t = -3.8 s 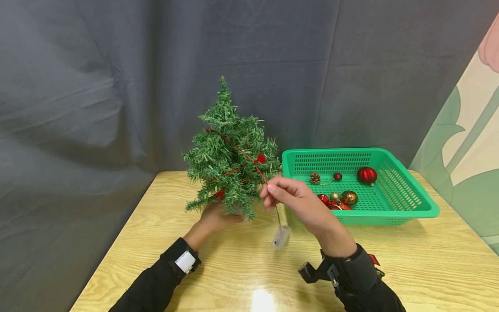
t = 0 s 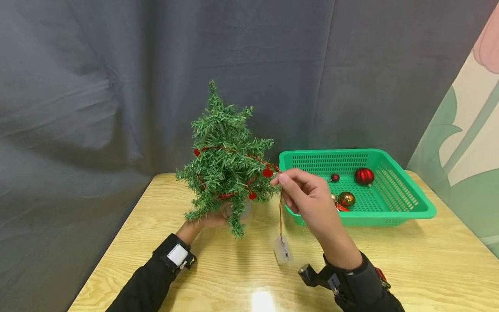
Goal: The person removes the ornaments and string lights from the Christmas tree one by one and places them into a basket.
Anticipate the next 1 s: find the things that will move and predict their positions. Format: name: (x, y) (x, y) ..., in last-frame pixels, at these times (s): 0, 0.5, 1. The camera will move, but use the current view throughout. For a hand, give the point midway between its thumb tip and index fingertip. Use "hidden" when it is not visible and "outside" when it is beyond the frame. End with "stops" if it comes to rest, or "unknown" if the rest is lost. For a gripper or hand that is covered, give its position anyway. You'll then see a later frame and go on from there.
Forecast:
red string lights with battery box: (271, 171) (261, 196) (251, 206)
right hand: (281, 183) (276, 210) (269, 223)

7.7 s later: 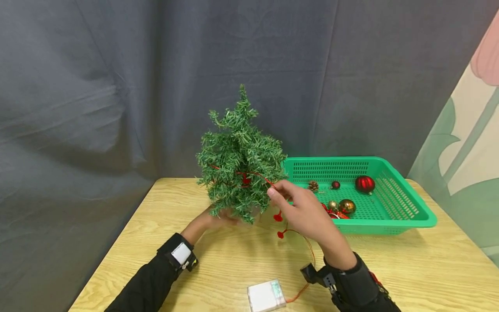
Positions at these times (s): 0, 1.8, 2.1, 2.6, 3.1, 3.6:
small artificial Christmas tree: (241, 163) (231, 158) (231, 159) (230, 162) stops
red string lights with battery box: (278, 216) (275, 229) (249, 233) (259, 226) (268, 211) (276, 208)
left hand: (244, 211) (245, 217) (236, 221) (245, 205) (244, 210) (245, 212)
right hand: (271, 195) (274, 221) (265, 214) (260, 202) (272, 198) (282, 190)

